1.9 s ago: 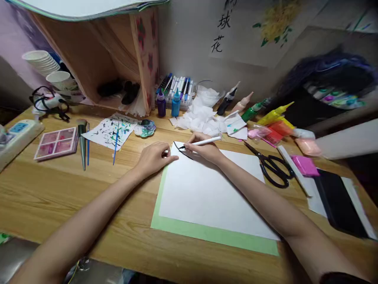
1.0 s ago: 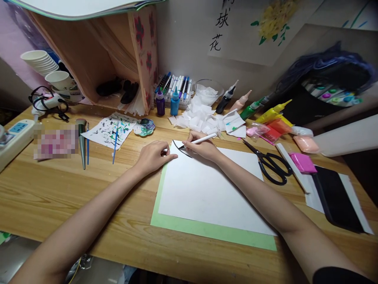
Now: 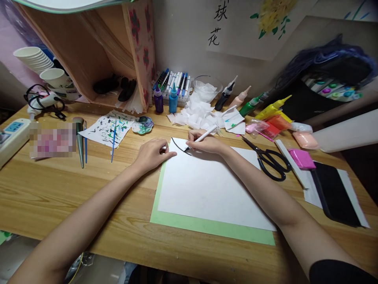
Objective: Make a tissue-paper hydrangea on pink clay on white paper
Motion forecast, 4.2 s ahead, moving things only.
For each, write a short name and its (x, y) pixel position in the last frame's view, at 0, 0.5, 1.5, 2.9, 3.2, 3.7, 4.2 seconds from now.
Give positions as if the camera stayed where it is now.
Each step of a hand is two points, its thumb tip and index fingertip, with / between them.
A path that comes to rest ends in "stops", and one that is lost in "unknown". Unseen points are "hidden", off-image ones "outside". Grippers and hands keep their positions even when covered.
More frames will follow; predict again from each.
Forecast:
white marker pen: (201, 138) (204, 136) (205, 138) (193, 138) (196, 145) (168, 127) (180, 131)
left hand: (176, 153)/(165, 154) (177, 153)/(166, 154) (176, 154)/(165, 154) (172, 148)/(171, 151) (171, 153)/(171, 161) (160, 135)/(158, 139) (207, 130)/(202, 126)
right hand: (187, 144)/(195, 145) (188, 142)/(197, 143) (192, 147)/(199, 145) (184, 144)/(181, 145) (182, 152)/(179, 155) (256, 119)/(250, 114) (261, 120)/(261, 120)

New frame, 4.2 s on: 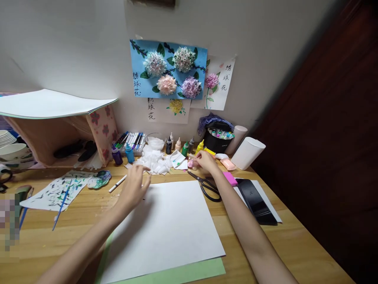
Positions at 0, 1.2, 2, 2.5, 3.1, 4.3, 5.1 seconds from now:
light pink clay lump: (191, 163) (167, 167) (169, 170) (163, 171) hidden (160, 162) (168, 159)
clear plastic clay wrapper: (193, 160) (166, 167) (167, 170) (163, 172) hidden (165, 163) (157, 162)
left hand: (151, 175)/(150, 172) (163, 165)/(157, 163) (165, 176)/(164, 187) (162, 177)/(154, 187) (163, 177)/(153, 185) (156, 160)/(156, 165) (157, 159)/(157, 162)
right hand: (195, 159)/(195, 159) (170, 169)/(174, 173) (167, 177)/(170, 182) (166, 172)/(171, 176) (169, 177)/(165, 178) (164, 169)/(163, 158) (170, 163)/(170, 159)

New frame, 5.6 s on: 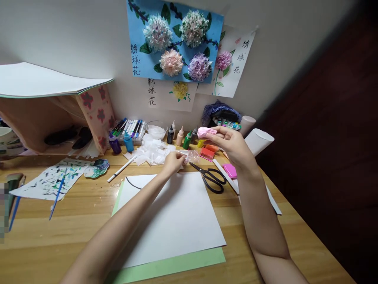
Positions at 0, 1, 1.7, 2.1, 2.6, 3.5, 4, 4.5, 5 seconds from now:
light pink clay lump: (206, 132) (183, 149) (187, 150) (182, 154) (182, 151) (183, 143) (169, 150) (166, 150) (164, 150)
left hand: (186, 157)/(188, 162) (190, 152)/(189, 151) (189, 154)/(186, 153) (189, 153)/(184, 162) (190, 153)/(188, 153) (177, 145)/(177, 153) (185, 152)/(182, 148) (182, 152)/(177, 155) (180, 151)/(182, 149)
right hand: (205, 136)/(204, 130) (186, 156)/(184, 146) (185, 162)/(182, 144) (186, 155)/(186, 156) (186, 154)/(185, 141) (210, 133)/(204, 139) (181, 156)/(186, 153) (183, 152)/(194, 146) (179, 157)/(186, 144)

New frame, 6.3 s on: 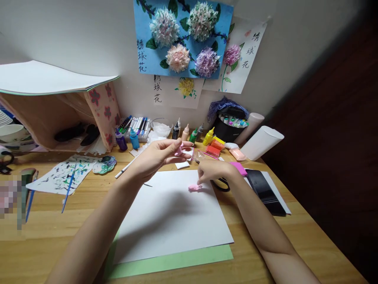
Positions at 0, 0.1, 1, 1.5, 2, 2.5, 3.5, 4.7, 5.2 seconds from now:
light pink clay lump: (180, 149) (180, 149) (191, 149) (197, 144) (200, 141) (198, 147) (197, 143) (169, 157) (162, 192)
left hand: (186, 142)/(193, 146) (187, 142)/(194, 147) (197, 148)/(192, 149) (187, 135)/(192, 134) (184, 134)/(194, 140) (196, 147)/(194, 149) (192, 142)/(193, 136) (174, 161)/(173, 152) (159, 188)/(162, 186)
right hand: (198, 185)/(205, 183) (194, 173)/(204, 177) (189, 153)/(186, 141) (196, 147)/(197, 141) (197, 145)/(200, 138) (193, 149)/(194, 147) (200, 145)/(203, 138) (196, 193)/(195, 186) (167, 194)/(167, 194)

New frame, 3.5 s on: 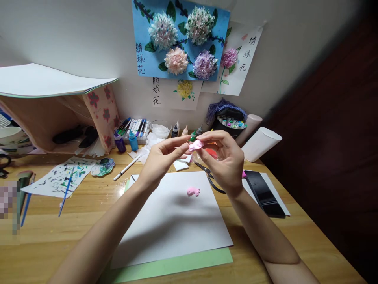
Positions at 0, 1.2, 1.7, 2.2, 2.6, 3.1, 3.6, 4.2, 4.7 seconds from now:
light pink clay lump: (196, 145) (168, 159) (160, 194) (156, 200) (152, 195) (139, 193) (152, 198) (135, 195) (138, 200)
left hand: (190, 145)/(192, 138) (172, 163)/(171, 154) (158, 190)/(161, 189) (158, 197)/(160, 206) (156, 193)/(158, 199) (151, 188)/(148, 198) (158, 194)/(157, 203) (139, 179)/(135, 194) (145, 183)/(141, 203)
right hand: (198, 147)/(201, 140) (195, 195)/(194, 188) (165, 197)/(165, 196) (159, 204)/(158, 197) (161, 196)/(158, 196) (191, 182)/(186, 185) (181, 189)/(177, 185) (186, 184)/(185, 186) (193, 179)/(196, 186)

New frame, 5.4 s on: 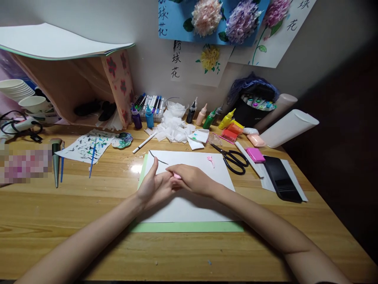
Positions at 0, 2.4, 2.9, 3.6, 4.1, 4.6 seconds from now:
left hand: (159, 154)/(183, 175) (191, 157)/(199, 144) (174, 148)/(191, 145) (176, 143)/(190, 139) (188, 151)/(192, 142) (181, 144)/(180, 152)
right hand: (171, 179)/(165, 171) (165, 187)/(161, 160) (183, 153)/(176, 147) (181, 152)/(173, 142) (178, 155)/(174, 142) (195, 147)/(187, 147)

